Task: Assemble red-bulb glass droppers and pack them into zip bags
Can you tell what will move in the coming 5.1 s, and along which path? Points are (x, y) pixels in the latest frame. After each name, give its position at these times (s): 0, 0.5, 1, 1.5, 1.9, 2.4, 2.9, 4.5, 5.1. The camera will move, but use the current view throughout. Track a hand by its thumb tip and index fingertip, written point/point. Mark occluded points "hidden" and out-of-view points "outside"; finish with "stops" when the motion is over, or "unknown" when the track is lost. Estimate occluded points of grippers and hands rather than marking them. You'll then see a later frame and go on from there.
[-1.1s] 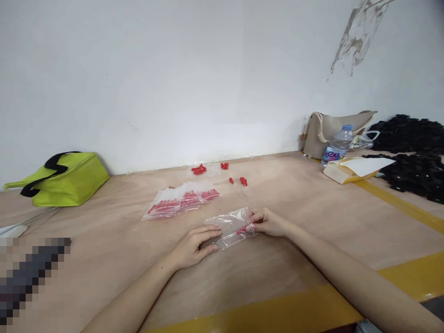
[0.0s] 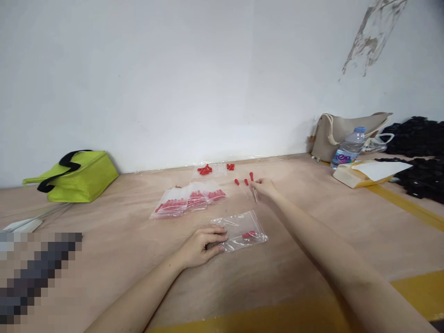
red-bulb glass dropper: (253, 185) (268, 206) (245, 228) (241, 233) hidden hidden hidden hidden hidden
red-bulb glass dropper: (249, 189) (249, 189) (249, 189) (249, 189) (249, 189) (246, 189) (267, 202) hidden hidden
red-bulb glass dropper: (255, 190) (255, 190) (255, 190) (255, 190) (255, 190) (255, 190) (255, 190) (252, 188) (266, 204)
left hand: (223, 249)/(231, 238) (223, 248)/(231, 237) (223, 247)/(229, 227) (222, 248)/(231, 234) (223, 248)/(230, 234) (222, 248)/(230, 234) (223, 248)/(230, 234) (223, 248)/(231, 231) (223, 246)/(230, 229)
right hand: (250, 185)/(254, 188) (263, 206)/(271, 192) (254, 229)/(253, 222) (256, 214)/(257, 217) (255, 188)/(258, 185) (249, 187)/(254, 183) (265, 198)/(268, 186) (249, 188)/(251, 181) (266, 199)/(270, 197)

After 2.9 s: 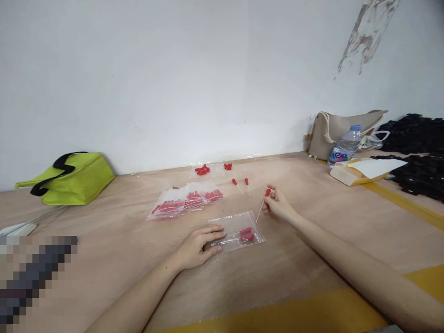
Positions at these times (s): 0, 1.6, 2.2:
red-bulb glass dropper: (249, 189) (250, 188) (263, 204)
right hand: (262, 197)/(266, 185) (246, 188)/(248, 180) (264, 199)/(268, 196)

